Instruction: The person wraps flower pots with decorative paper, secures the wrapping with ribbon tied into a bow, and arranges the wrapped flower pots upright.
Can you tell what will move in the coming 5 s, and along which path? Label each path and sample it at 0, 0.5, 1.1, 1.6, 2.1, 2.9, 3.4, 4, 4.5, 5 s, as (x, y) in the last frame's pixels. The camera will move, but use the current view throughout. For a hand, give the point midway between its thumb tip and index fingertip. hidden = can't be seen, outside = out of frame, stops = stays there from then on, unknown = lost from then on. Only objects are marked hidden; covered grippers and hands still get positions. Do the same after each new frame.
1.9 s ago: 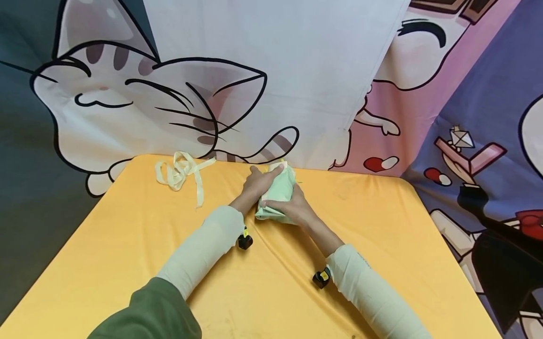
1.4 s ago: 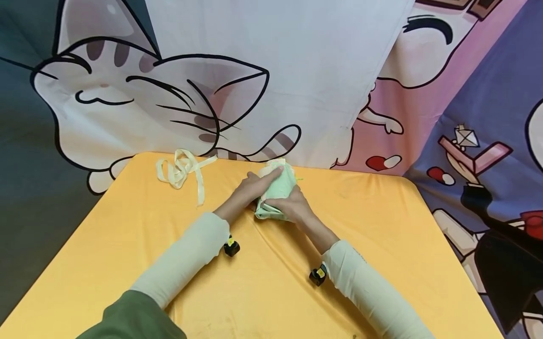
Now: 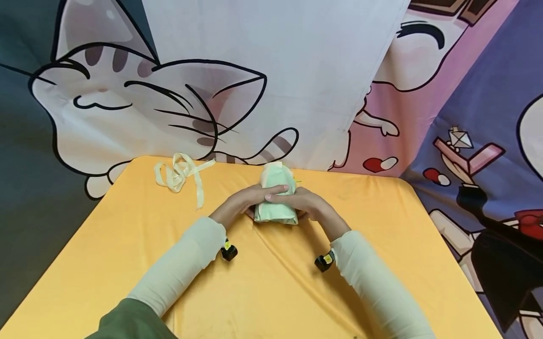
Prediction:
flower pot wrapped in mint green paper: (277, 194) (276, 194) (277, 194) (276, 195) (276, 194) (268, 205) stops
cream satin ribbon: (182, 171) (182, 171) (200, 178) (206, 176) (205, 174) (205, 174) (207, 175) (215, 176) (242, 189) (246, 183)
left hand: (282, 192) (251, 189) (204, 166) (283, 146) unknown
right hand: (273, 201) (270, 204) (273, 203) (271, 202) (270, 202) (262, 215) (297, 182) (306, 189) (387, 195) (363, 189)

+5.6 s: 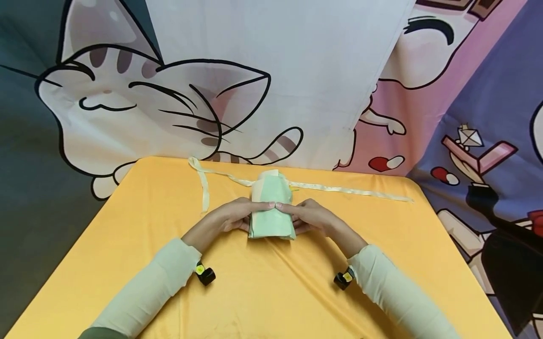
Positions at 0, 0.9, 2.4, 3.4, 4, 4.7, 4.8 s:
cream satin ribbon: (249, 183) (249, 183) (241, 194) stops
left hand: (270, 211) (271, 215) (250, 214) (269, 208) (267, 211) (269, 219) (268, 219)
right hand: (279, 215) (276, 224) (275, 217) (276, 214) (275, 217) (296, 213) (299, 206)

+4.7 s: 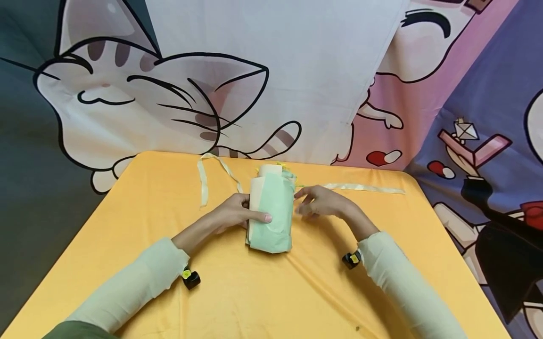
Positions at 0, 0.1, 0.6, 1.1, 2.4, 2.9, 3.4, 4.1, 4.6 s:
flower pot wrapped in mint green paper: (271, 209) (271, 209) (270, 202) (272, 199) stops
cream satin ribbon: (240, 187) (240, 187) (297, 209) (298, 209) (319, 197) (246, 196) (247, 195) (248, 193) (262, 186)
left hand: (267, 212) (267, 212) (267, 209) (269, 205) (254, 188) (196, 187) unknown
right hand: (294, 207) (297, 200) (303, 210) (301, 203) (268, 210) stops

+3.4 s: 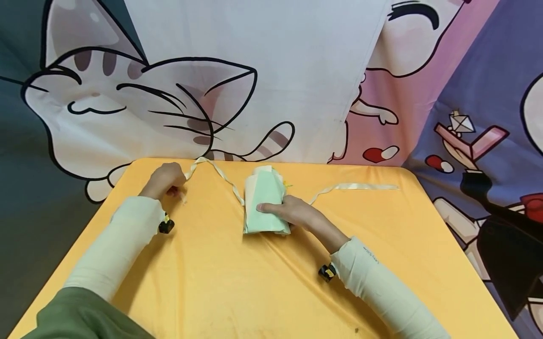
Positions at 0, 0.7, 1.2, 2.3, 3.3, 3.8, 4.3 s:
cream satin ribbon: (239, 198) (239, 197) (254, 188) (259, 189) (264, 180) (262, 189) (285, 181)

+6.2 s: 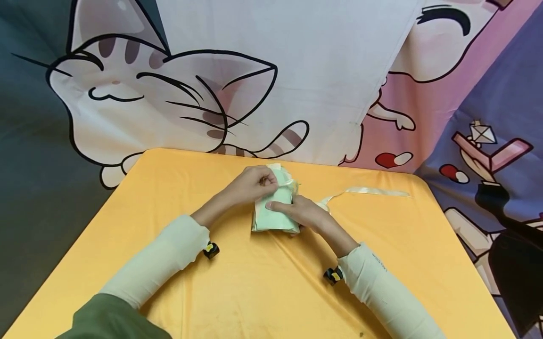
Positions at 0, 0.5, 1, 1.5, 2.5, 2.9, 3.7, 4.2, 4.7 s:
cream satin ribbon: (286, 184) (279, 184) (279, 183) (279, 183) (288, 182) (296, 181) (300, 193) (303, 199) (306, 203)
left hand: (274, 188) (264, 178) (270, 207) stops
right hand: (269, 209) (271, 210) (270, 206) (285, 208) (297, 201) (305, 189) (362, 211) (355, 192) (350, 172)

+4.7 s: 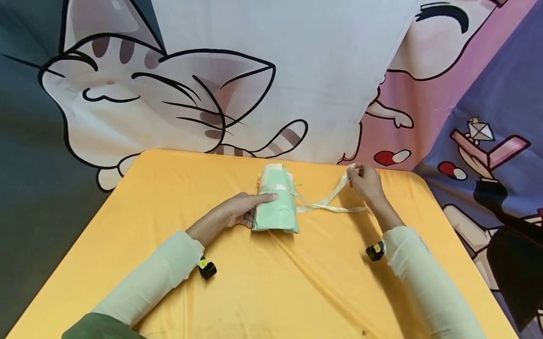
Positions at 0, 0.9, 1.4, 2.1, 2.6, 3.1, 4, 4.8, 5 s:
cream satin ribbon: (305, 202) (305, 201) (281, 186) (287, 188) (287, 188) (285, 186) stops
left hand: (272, 207) (272, 206) (271, 206) (272, 206) (272, 206) (253, 183) (222, 193) (243, 186) (234, 192)
right hand: (349, 170) (350, 164) (283, 179) (292, 213) (277, 213) stops

